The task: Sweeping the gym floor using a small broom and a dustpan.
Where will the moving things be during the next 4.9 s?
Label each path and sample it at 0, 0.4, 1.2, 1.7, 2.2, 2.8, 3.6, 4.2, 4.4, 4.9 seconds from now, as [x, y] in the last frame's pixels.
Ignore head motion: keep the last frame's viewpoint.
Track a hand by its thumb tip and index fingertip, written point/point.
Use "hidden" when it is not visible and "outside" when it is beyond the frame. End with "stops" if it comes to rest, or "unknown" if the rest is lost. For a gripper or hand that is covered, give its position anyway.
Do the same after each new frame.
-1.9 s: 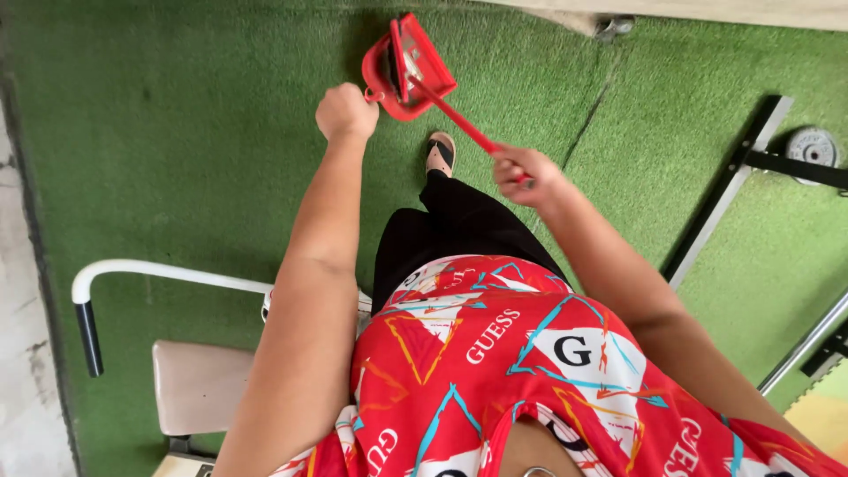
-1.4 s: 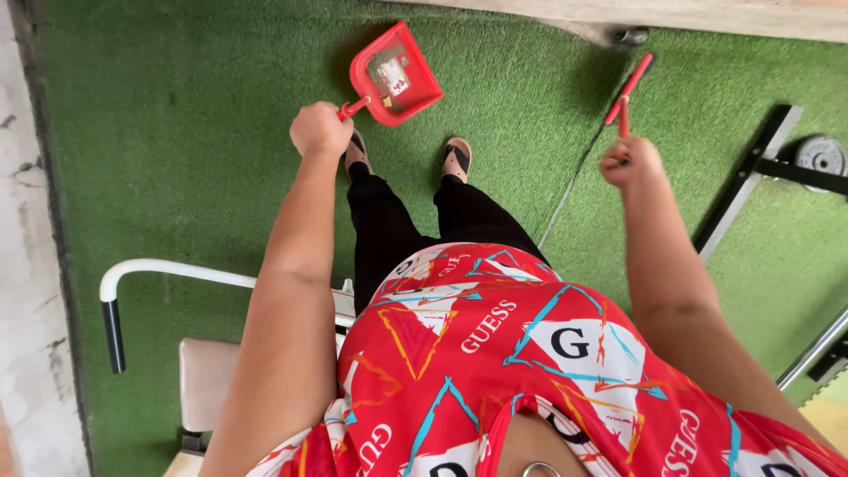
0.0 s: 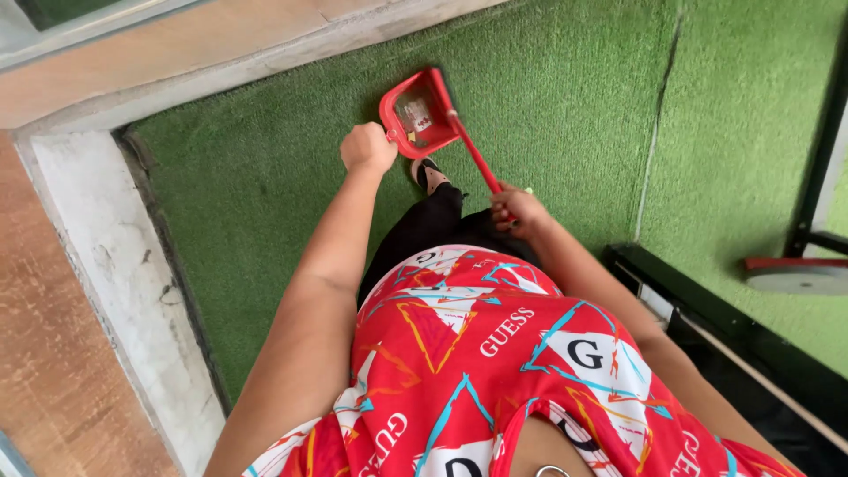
red long-handled dustpan: [417, 115] [426, 122] [441, 164] [407, 160] [396, 164] [385, 202] [375, 230] [352, 251] [335, 249] [314, 240]
small red broom: [466, 139] [550, 141] [454, 205] [552, 272] [400, 223] [420, 279] [419, 319] [411, 329] [412, 338] [339, 304]
left hand: [395, 138]/[381, 141] [392, 149]/[379, 148] [407, 174]/[400, 168] [347, 159]/[348, 151] [344, 155]/[341, 148] [335, 170]/[339, 163] [330, 208]/[331, 201] [303, 235]/[301, 226] [275, 232]/[279, 223] [259, 224]/[261, 215]
right hand: [491, 198]/[493, 182] [574, 203]/[575, 190] [470, 260]/[469, 245] [518, 290]/[521, 296] [375, 295]/[392, 274] [388, 288]/[378, 287] [370, 325]/[385, 321] [368, 367]/[389, 357] [376, 344]/[373, 342] [298, 366]/[321, 349]

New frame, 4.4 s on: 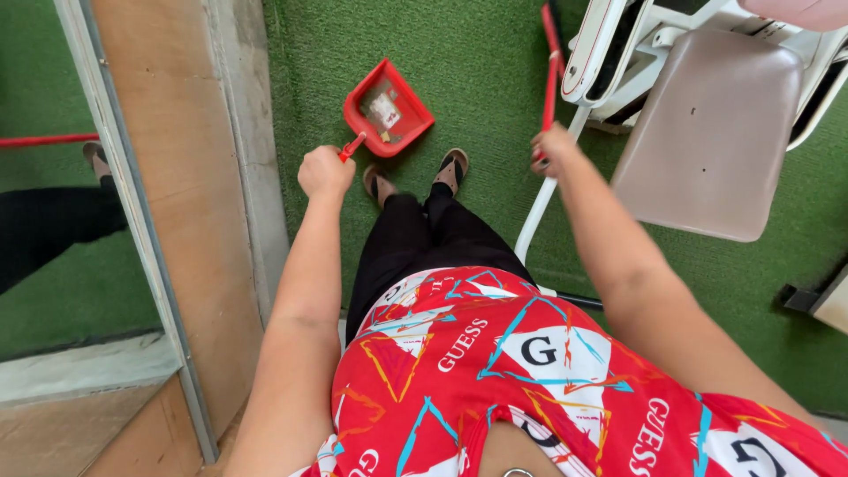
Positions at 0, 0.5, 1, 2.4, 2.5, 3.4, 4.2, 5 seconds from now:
red long-handled dustpan: [386, 111] [371, 132] [343, 159] [385, 199] [395, 207] [431, 247] [433, 232] [409, 206]
small red broom: [553, 77] [458, 140] [459, 141] [486, 227] [504, 235] [467, 293] [442, 270] [438, 316]
left hand: [345, 162]/[340, 157] [334, 176]/[330, 173] [303, 197]/[297, 194] [351, 217]/[339, 215] [355, 222]/[346, 220] [382, 261]/[377, 252] [403, 226]/[391, 214] [364, 191]/[362, 182]
right hand: [541, 130]/[537, 134] [508, 211]/[507, 186] [449, 192]/[449, 190] [481, 276]/[487, 264] [484, 279]/[494, 274] [463, 356]/[464, 351] [397, 298]/[403, 297] [409, 314]/[409, 318]

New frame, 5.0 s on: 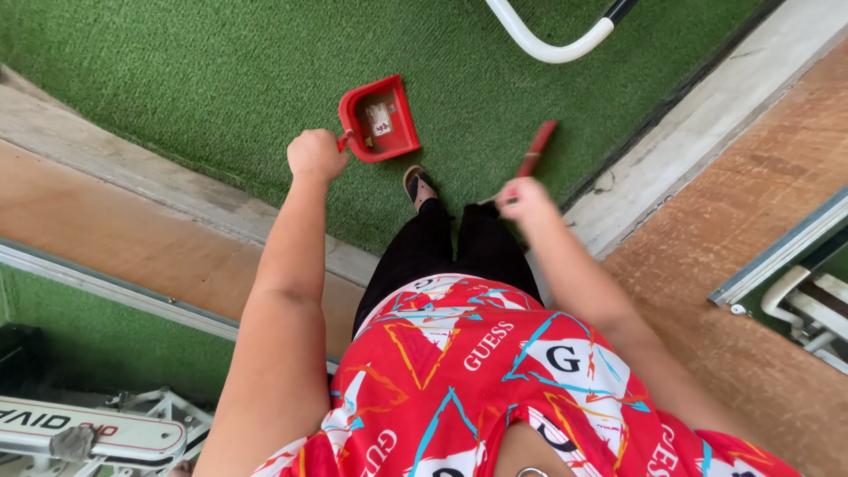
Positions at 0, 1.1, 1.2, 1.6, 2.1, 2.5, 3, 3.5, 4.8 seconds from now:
red long-handled dustpan: [378, 121] [377, 132] [375, 129] [405, 118] [506, 85] [526, 81] [533, 75] [531, 54] outside
small red broom: [529, 160] [434, 168] [415, 156] [551, 137] [670, 86] [564, 105] [677, 93] [593, 97] [535, 141]
left hand: [342, 155]/[333, 153] [334, 167]/[328, 159] [333, 168]/[327, 160] [349, 153]/[344, 144] [452, 134]/[444, 126] [495, 129]/[488, 125] [501, 131]/[490, 125] [475, 100]/[468, 93] outside
right hand: [509, 189]/[513, 191] [452, 202]/[463, 208] [454, 198]/[461, 198] [596, 191]/[594, 186] [644, 121]/[652, 128] [630, 162]/[610, 149] [657, 127]/[667, 131] [647, 158]/[634, 147] [522, 183]/[525, 183]

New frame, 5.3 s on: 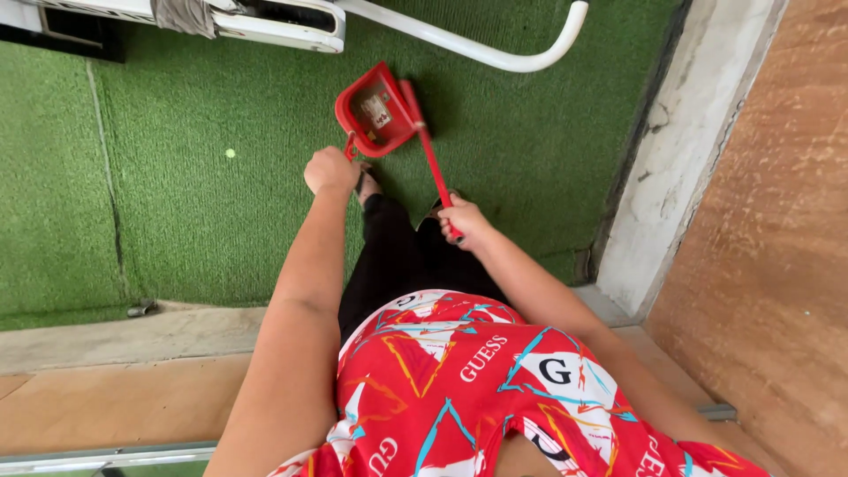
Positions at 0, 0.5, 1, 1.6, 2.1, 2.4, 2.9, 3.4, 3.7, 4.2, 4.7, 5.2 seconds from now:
red long-handled dustpan: [375, 113] [325, 102] [257, 67] [236, 64] [246, 67] [279, 83] [361, 131] [476, 161] [494, 167] [503, 175] [507, 172] [550, 156]
small red broom: [429, 154] [571, 138] [339, 93] [426, 116] [346, 111] [326, 129] [528, 240] [539, 242] [499, 218] [581, 284] [527, 227] [583, 274]
left hand: [354, 162]/[337, 164] [248, 149]/[237, 153] [192, 109]/[184, 107] [193, 107]/[185, 93] [188, 110]/[191, 87] [204, 124]/[203, 121] [259, 144]/[260, 135] [382, 160]/[389, 151] [421, 165]/[430, 156] [437, 179]/[429, 175] [443, 169]/[433, 161] [505, 140]/[485, 127]
right hand: [444, 210]/[448, 195] [563, 173]/[566, 178] [310, 171]/[321, 157] [436, 176]/[441, 172] [312, 173]/[318, 161] [355, 179]/[359, 170] [514, 287]/[516, 280] [492, 245]/[493, 247] [497, 280]/[493, 273] [539, 291]/[540, 294] [516, 291]/[515, 280] [548, 279]/[547, 285]

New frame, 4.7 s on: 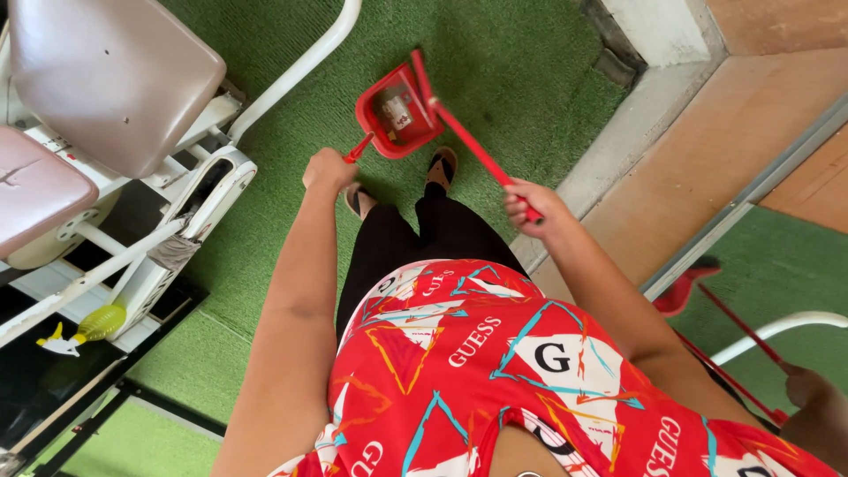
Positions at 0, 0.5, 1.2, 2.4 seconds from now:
red long-handled dustpan: [398, 113] [401, 63] [381, 31] outside
small red broom: [460, 130] [571, 95] [527, 99] [574, 45]
left hand: [351, 171]/[342, 173] [354, 102]/[332, 113] [329, 62]/[311, 55] outside
right hand: [508, 186]/[502, 177] [546, 135]/[550, 141] [503, 160]/[515, 152] [532, 71]/[534, 78]

